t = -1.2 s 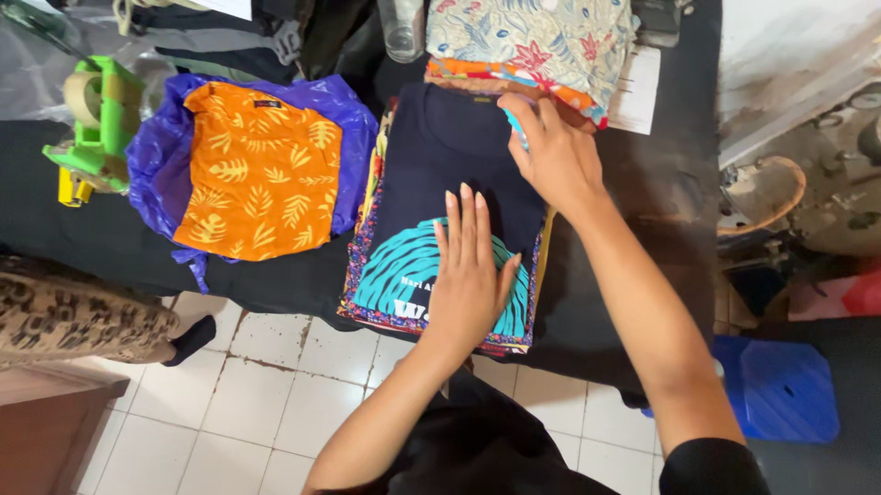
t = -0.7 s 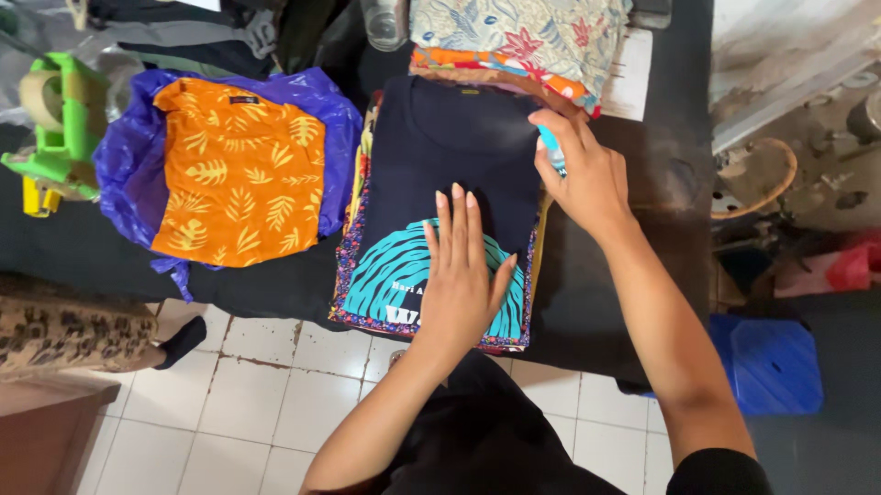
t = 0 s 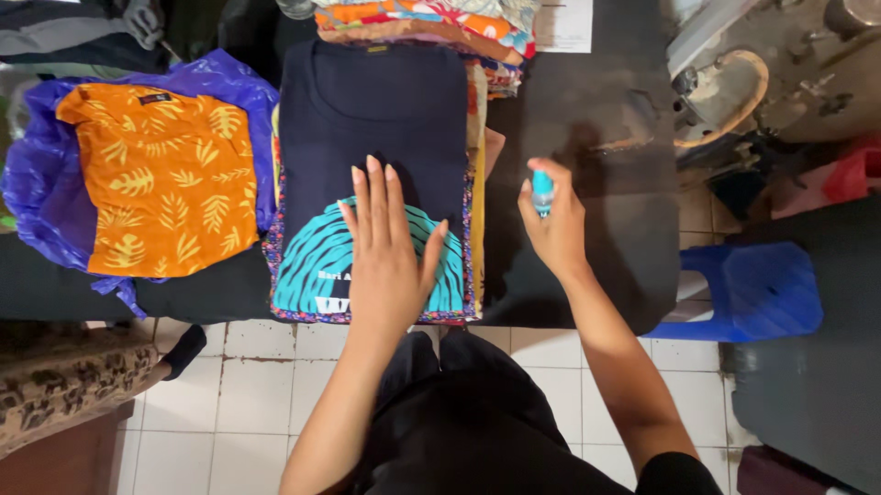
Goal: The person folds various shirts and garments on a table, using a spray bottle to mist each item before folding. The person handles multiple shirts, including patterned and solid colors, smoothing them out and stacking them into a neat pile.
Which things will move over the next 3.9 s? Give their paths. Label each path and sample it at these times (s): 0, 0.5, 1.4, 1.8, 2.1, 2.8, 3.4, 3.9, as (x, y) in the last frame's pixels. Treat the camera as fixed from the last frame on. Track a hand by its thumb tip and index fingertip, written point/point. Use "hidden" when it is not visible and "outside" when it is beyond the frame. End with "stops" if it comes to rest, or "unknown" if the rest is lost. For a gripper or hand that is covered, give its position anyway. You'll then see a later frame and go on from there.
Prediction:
small turquoise spray bottle: (542, 193) (535, 248) (316, 350) (291, 303) (381, 265) (584, 180) (572, 66) (504, 76)
left hand: (444, 224)/(385, 170) (437, 227)/(382, 173) (205, 358)/(189, 306) (165, 371)/(169, 323) (220, 357)/(219, 304) (487, 208)/(454, 142) (479, 208)/(439, 141) (314, 215)/(263, 143)
right hand: (525, 187)/(541, 160) (517, 241)/(531, 223) (284, 336)/(287, 330) (256, 281)/(287, 279) (334, 308)/(325, 330) (561, 170)/(613, 121) (578, 33)/(609, 12) (478, 161)/(515, 78)

